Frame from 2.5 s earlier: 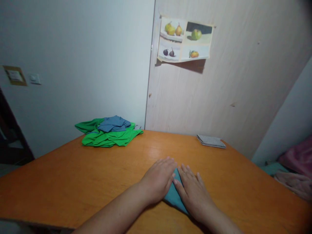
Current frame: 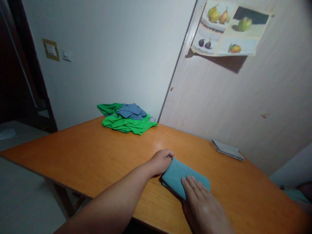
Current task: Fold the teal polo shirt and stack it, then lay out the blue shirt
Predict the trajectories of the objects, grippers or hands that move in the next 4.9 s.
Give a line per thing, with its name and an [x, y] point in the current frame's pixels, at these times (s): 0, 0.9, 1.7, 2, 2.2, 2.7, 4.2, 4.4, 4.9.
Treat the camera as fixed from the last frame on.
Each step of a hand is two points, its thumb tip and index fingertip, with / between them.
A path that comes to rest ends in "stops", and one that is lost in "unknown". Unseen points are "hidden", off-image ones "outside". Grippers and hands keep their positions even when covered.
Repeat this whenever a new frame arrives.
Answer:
folded teal polo shirt: [184, 179] [202, 188] [196, 200] [200, 203] [201, 202] [205, 197] [199, 186] [204, 187] [199, 183]
left hand: [171, 160]/[176, 159] [200, 179]/[196, 167] [202, 177]/[201, 178] [201, 173]/[198, 178] [204, 173]/[200, 184] [201, 182]/[194, 175] [183, 204]/[182, 198] [199, 206]/[201, 195] [191, 193]/[204, 186]
right hand: [186, 201]/[181, 182] [211, 183]/[204, 167] [202, 198]/[202, 198] [208, 201]/[202, 191] [208, 197]/[204, 192] [215, 205]/[220, 205] [216, 213]/[216, 205] [234, 200]/[227, 202] [225, 199]/[222, 206]

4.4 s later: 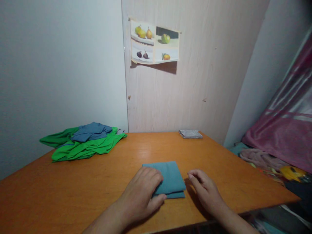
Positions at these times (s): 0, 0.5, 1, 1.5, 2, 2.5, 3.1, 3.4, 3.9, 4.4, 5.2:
left hand: [163, 198]/[164, 187] [160, 189]/[169, 177] [156, 192]/[169, 179] [155, 190]/[168, 179] [155, 191]/[169, 180] [155, 191]/[170, 181] [156, 193]/[170, 182] [156, 194]/[171, 182] [159, 196]/[173, 185] [158, 190]/[166, 180] [155, 190]/[163, 186]
right hand: [190, 176]/[188, 181] [187, 179]/[186, 185] [181, 170]/[183, 174] [176, 167]/[175, 168] [174, 170]/[175, 171] [173, 168]/[171, 169] [171, 170]/[168, 167] [170, 169]/[170, 167] [175, 156]/[171, 155] [170, 174]/[168, 163] [159, 176]/[164, 163]

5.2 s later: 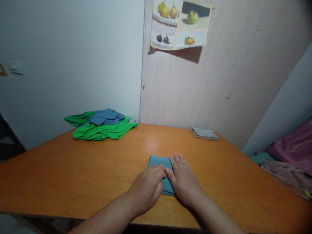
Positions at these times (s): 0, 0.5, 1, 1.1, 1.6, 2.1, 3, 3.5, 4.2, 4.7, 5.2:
left hand: [161, 182]/[169, 181] [170, 169]/[171, 161] [170, 174]/[165, 158] [169, 173]/[165, 159] [171, 173]/[165, 159] [166, 165]/[166, 155] [153, 149]/[154, 157] [150, 151]/[150, 157] [151, 163]/[156, 161] [153, 160]/[156, 160] [151, 160]/[155, 158]
right hand: [166, 170]/[172, 158] [167, 172]/[171, 160] [168, 175]/[172, 162] [168, 175]/[172, 161] [173, 174]/[179, 160] [200, 167]/[193, 162] [157, 175]/[160, 160] unknown

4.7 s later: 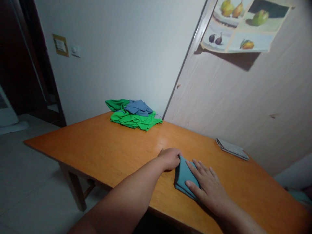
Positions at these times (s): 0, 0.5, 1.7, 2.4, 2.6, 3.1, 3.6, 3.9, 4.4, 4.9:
folded teal polo shirt: [191, 178] [191, 178] [197, 177] [197, 177] [197, 177] [197, 177] [198, 176] [205, 174] [207, 176] [244, 171]
left hand: [180, 159]/[182, 160] [177, 158]/[180, 158] [194, 182]/[196, 165] [200, 201]/[207, 185] [201, 193]/[205, 185] [194, 197]/[204, 186] [195, 186]/[197, 187] [203, 182]/[204, 181] [206, 190]/[215, 172] [224, 171]/[220, 156]
right hand: [188, 183]/[187, 163] [186, 182]/[186, 163] [201, 179]/[201, 165] [251, 192]/[239, 193] [248, 195]/[234, 197] [252, 201]/[238, 200] [231, 211]/[218, 208] [221, 190]/[208, 186] [216, 185]/[209, 180] [251, 177]/[251, 176]

